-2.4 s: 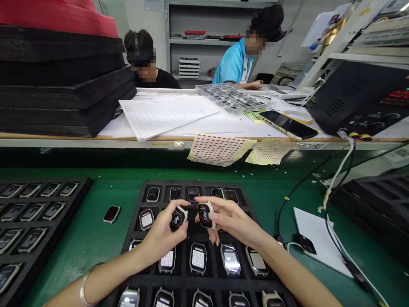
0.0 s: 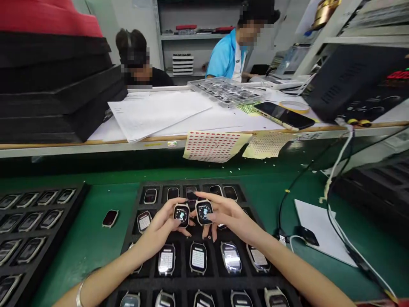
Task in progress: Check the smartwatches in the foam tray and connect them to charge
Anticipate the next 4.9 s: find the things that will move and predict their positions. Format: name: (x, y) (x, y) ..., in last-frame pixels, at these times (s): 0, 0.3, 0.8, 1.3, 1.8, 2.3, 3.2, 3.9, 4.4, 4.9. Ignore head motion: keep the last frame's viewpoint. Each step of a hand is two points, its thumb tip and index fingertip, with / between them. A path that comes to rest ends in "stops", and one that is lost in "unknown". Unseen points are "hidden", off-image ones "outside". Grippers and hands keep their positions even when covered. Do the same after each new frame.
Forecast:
silver smartwatch: (181, 215) (181, 215) (174, 208) (171, 212) (169, 212) (175, 207) (178, 217) (177, 215) (176, 213) (176, 211)
silver smartwatch: (204, 212) (204, 212) (201, 216) (195, 221) stops
silver smartwatch: (230, 193) (230, 193) (230, 193) (230, 191) (230, 188) (201, 196) (202, 211) (202, 209) stops
left hand: (181, 218)/(187, 201) (182, 216)/(188, 201) (178, 214)/(179, 195) (176, 213)/(177, 201) (178, 222)/(175, 195) (185, 211)/(182, 198) (183, 222)/(183, 211) (182, 220)/(183, 209) (181, 218)/(182, 207) (185, 216)/(182, 200)
right hand: (206, 213)/(195, 191) (206, 211)/(195, 192) (200, 230)/(192, 200) (219, 192)/(219, 192) (226, 187)/(228, 188) (208, 194)/(196, 180) (204, 211)/(191, 199) (203, 210)/(190, 194) stops

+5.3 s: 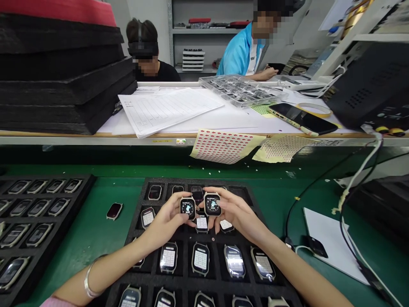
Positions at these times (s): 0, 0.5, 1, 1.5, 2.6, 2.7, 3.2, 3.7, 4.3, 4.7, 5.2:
silver smartwatch: (187, 208) (187, 209) (188, 210) (188, 213) (171, 222) stops
silver smartwatch: (212, 204) (212, 207) (217, 208) (238, 197) hidden hidden hidden hidden hidden hidden (238, 194)
silver smartwatch: (221, 193) (221, 193) (221, 193) (221, 193) (216, 195) (212, 193) (214, 190) (211, 198) (209, 203) (208, 207) (208, 207)
silver smartwatch: (155, 193) (155, 193) (155, 193) (155, 193) (155, 193) (157, 192) (165, 186) (173, 196) (177, 201) (178, 203) (178, 205)
left hand: (190, 212)/(192, 194) (189, 210)/(194, 197) (192, 212)/(194, 198) (196, 212)/(195, 204) (158, 189)/(155, 193) (159, 189)/(157, 192) (169, 182)/(172, 180) (184, 198)/(183, 188) (185, 206)/(187, 188) stops
right hand: (217, 200)/(205, 186) (212, 205)/(203, 187) (217, 220)/(211, 186) (240, 198)/(234, 185) (216, 196)/(207, 175) (217, 194)/(207, 172) (221, 187)/(209, 173) (217, 193)/(204, 183) (214, 201)/(201, 188) (211, 206)/(198, 191) (211, 207)/(199, 192)

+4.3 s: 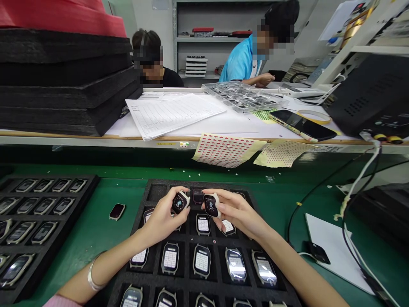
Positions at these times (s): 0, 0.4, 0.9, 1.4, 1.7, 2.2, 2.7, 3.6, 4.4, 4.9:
silver smartwatch: (180, 202) (181, 204) (181, 206) (180, 204) (178, 202) (183, 202) (186, 205) (174, 200) (155, 193) (155, 193)
left hand: (188, 207)/(190, 190) (188, 207)/(191, 191) (188, 209)/(190, 192) (186, 208)/(189, 190) (185, 206)/(186, 189) (188, 207)/(186, 188) (188, 207)/(192, 192) (181, 209)/(178, 185) (185, 195)/(181, 195) (194, 195)/(193, 186)

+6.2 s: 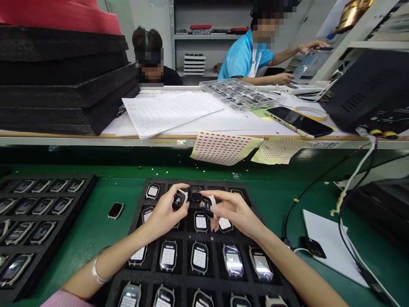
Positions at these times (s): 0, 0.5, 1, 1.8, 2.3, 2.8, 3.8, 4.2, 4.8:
silver smartwatch: (208, 206) (208, 206) (210, 204) (207, 202) (209, 203) (209, 196) (217, 192) hidden hidden
purple smartwatch: (196, 194) (196, 194) (196, 194) (196, 194) (196, 194) (196, 194) (195, 193) (208, 182) (209, 199)
right hand: (210, 206)/(199, 192) (210, 208)/(199, 193) (213, 204)/(203, 191) (212, 200)/(201, 189) (211, 201)/(202, 186) (207, 206)/(203, 185) (190, 195)/(191, 193) (202, 182)/(201, 171) (211, 200)/(201, 181)

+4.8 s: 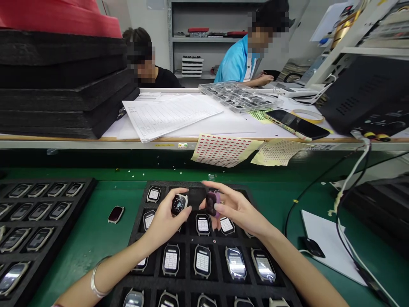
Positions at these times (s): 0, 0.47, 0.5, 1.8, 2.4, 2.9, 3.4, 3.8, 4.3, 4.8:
silver smartwatch: (179, 205) (181, 206) (181, 206) (183, 209) (183, 208) (187, 203) (188, 204) (187, 203) (187, 205) (182, 203)
left hand: (189, 206)/(188, 190) (190, 209)/(192, 197) (189, 210)/(192, 198) (190, 212)/(195, 200) (190, 210)/(194, 197) (187, 203)/(191, 190) (188, 204)/(193, 192) (190, 206)/(192, 191) (192, 203)/(192, 193) (192, 207)/(189, 192)
right hand: (214, 203)/(203, 184) (217, 207)/(202, 191) (217, 207)/(202, 191) (215, 211)/(201, 196) (214, 210)/(200, 194) (212, 202)/(202, 187) stops

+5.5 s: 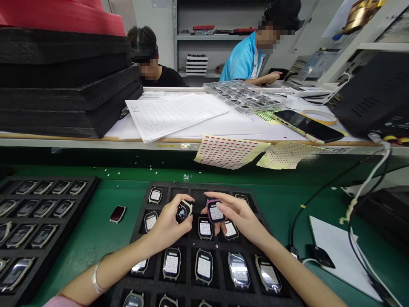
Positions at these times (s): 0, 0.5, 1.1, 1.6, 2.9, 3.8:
silver smartwatch: (183, 211) (183, 213) (182, 212) (188, 206) (196, 228) (194, 233)
left hand: (189, 215)/(193, 202) (189, 217)/(194, 203) (188, 215)/(194, 201) (193, 212)/(193, 193) (210, 246)/(204, 207) (210, 256)/(203, 213)
right hand: (215, 204)/(205, 192) (215, 203)/(205, 193) (216, 202)/(205, 192) (216, 200)/(206, 190) (208, 229)/(191, 229) (201, 236)/(191, 238)

